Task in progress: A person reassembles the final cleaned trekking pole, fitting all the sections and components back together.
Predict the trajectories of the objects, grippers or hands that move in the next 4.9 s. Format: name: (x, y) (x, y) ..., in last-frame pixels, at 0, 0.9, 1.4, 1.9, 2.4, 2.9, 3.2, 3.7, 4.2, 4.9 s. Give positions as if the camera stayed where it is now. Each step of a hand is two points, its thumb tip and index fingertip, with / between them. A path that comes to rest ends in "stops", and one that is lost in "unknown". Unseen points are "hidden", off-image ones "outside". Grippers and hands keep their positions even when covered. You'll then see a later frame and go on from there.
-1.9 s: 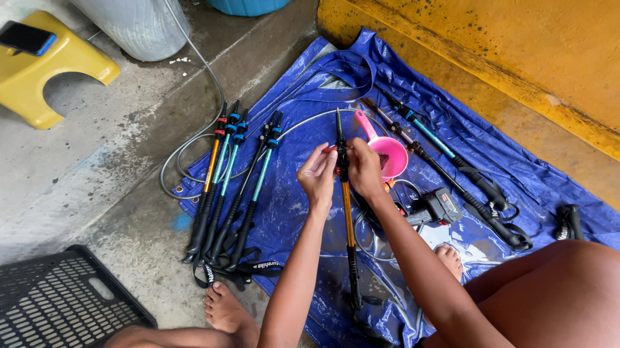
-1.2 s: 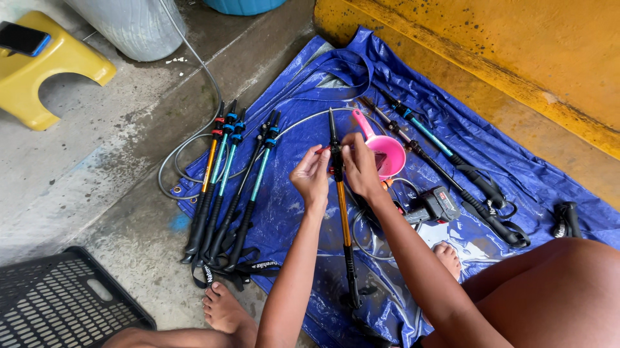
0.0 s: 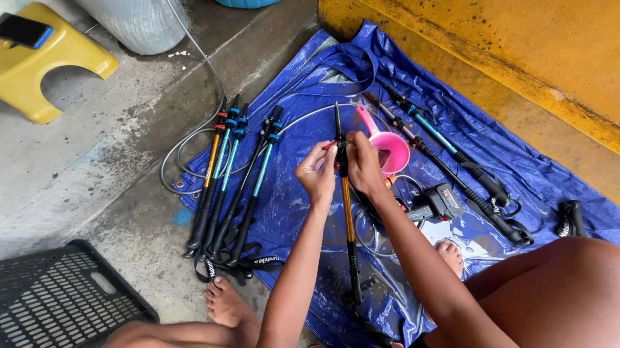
orange and black trekking pole: (348, 209) (351, 208) (347, 207) (350, 201) (356, 199) (360, 200) (361, 196) (364, 199) (340, 203) (337, 207)
black cordless pressure washer gun: (415, 211) (415, 211) (415, 211) (415, 211) (415, 211) (415, 211) (415, 211) (415, 211) (405, 208) (382, 199)
left hand: (336, 147)/(328, 140) (343, 148)/(335, 141) (338, 147)/(332, 140) (357, 157)/(336, 132) (360, 167)/(332, 132) (362, 170)/(340, 136) (366, 170)/(351, 140) (363, 175)/(344, 136) (343, 183)/(328, 163) (344, 200)/(331, 186)
right hand: (353, 144)/(346, 144) (359, 141)/(353, 149) (352, 138)/(348, 149) (347, 135)/(340, 124) (370, 128)/(347, 124) (356, 131)/(343, 125) (341, 144)/(344, 125) (359, 128)/(348, 131) (396, 220)/(396, 212) (371, 215)/(373, 189)

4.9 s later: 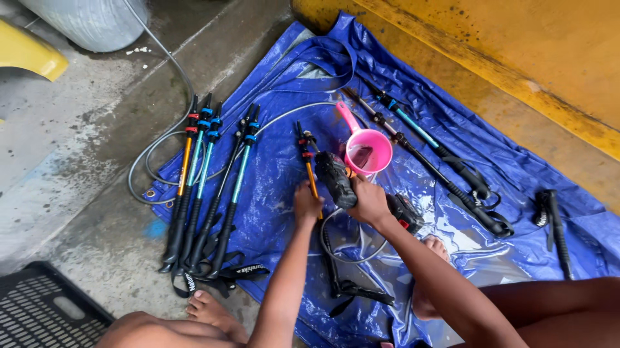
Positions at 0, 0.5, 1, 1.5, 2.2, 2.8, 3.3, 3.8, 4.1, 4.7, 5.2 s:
orange and black trekking pole: (318, 203) (310, 195) (308, 193) (309, 192) (306, 180) (306, 181) (310, 194) (303, 194) (310, 184) (294, 188) (300, 181)
black cordless pressure washer gun: (362, 196) (369, 202) (372, 201) (372, 197) (388, 216) (375, 194) (381, 196) (410, 192) (425, 180) (443, 178) (387, 214)
left hand: (324, 195)/(311, 182) (319, 193)/(306, 180) (319, 196)/(300, 177) (316, 192)/(304, 178) (309, 188)/(302, 165) (310, 187)/(314, 182) (309, 204)/(314, 194) (304, 194)/(311, 196) (305, 177)/(306, 184) (314, 178)/(315, 170) (305, 168)/(303, 162)
right hand: (353, 211)/(353, 184) (359, 216)/(354, 193) (364, 216)/(354, 192) (363, 211)/(354, 190) (377, 231)/(365, 215) (369, 207)/(359, 186) (372, 211)/(360, 192) (401, 201)/(380, 180) (416, 194)/(396, 164) (429, 190)/(415, 149) (382, 230)/(360, 203)

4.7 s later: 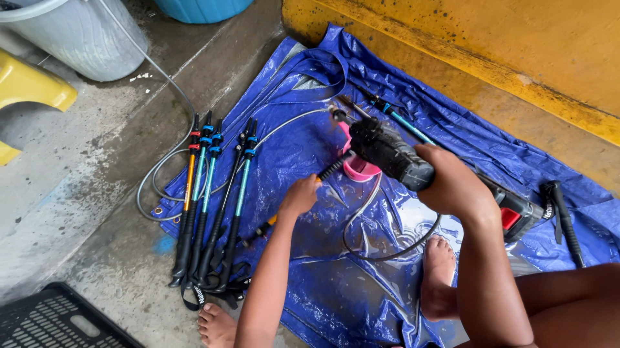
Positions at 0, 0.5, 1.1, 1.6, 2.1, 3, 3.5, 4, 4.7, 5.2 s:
orange and black trekking pole: (298, 197) (305, 191) (303, 199) (304, 205) (304, 210) (306, 216) (295, 203) (300, 209) (304, 194) (307, 187)
black cordless pressure washer gun: (434, 177) (386, 216) (377, 201) (372, 195) (382, 198) (368, 183) (381, 190) (376, 181) (393, 202) (398, 210)
left hand: (318, 187)/(318, 179) (309, 177)/(307, 172) (301, 178)/(297, 171) (304, 180)/(306, 180) (300, 185)/(302, 185) (301, 187)/(303, 187) (286, 181)/(299, 182) (291, 183)/(299, 184) (308, 182)/(295, 157) (308, 170)/(298, 152)
right hand: (426, 190)/(409, 152) (383, 232)/(360, 208) (371, 216)/(357, 198) (367, 209)/(356, 189) (375, 209)/(360, 192) (360, 197)/(349, 177) (372, 204)/(357, 184) (365, 193)/(353, 169) (388, 216)/(369, 201) (395, 223)/(372, 206)

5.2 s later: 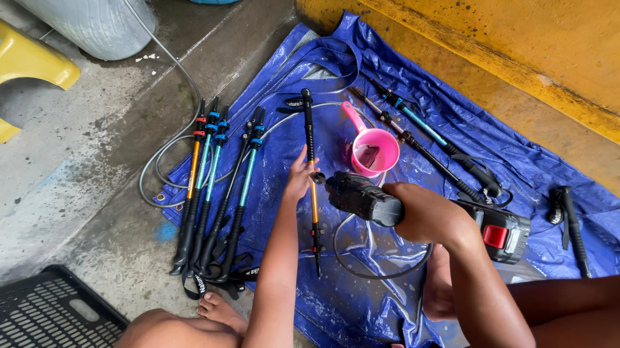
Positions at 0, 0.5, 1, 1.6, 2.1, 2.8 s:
orange and black trekking pole: (313, 182) (314, 190) (304, 188) (285, 177) (308, 179) (302, 188)
black cordless pressure washer gun: (413, 212) (395, 189) (416, 179) (439, 170) (397, 187) (382, 183)
left hand: (315, 164)/(305, 145) (319, 175)/(322, 155) (306, 193)/(307, 179) (309, 177)/(298, 180) (319, 172)/(314, 174) (300, 170)/(305, 171)
right hand: (410, 226)/(385, 207) (386, 202)/(374, 182) (407, 189)/(395, 168) (429, 183)/(418, 146) (387, 200)/(374, 179) (377, 198)/(365, 171)

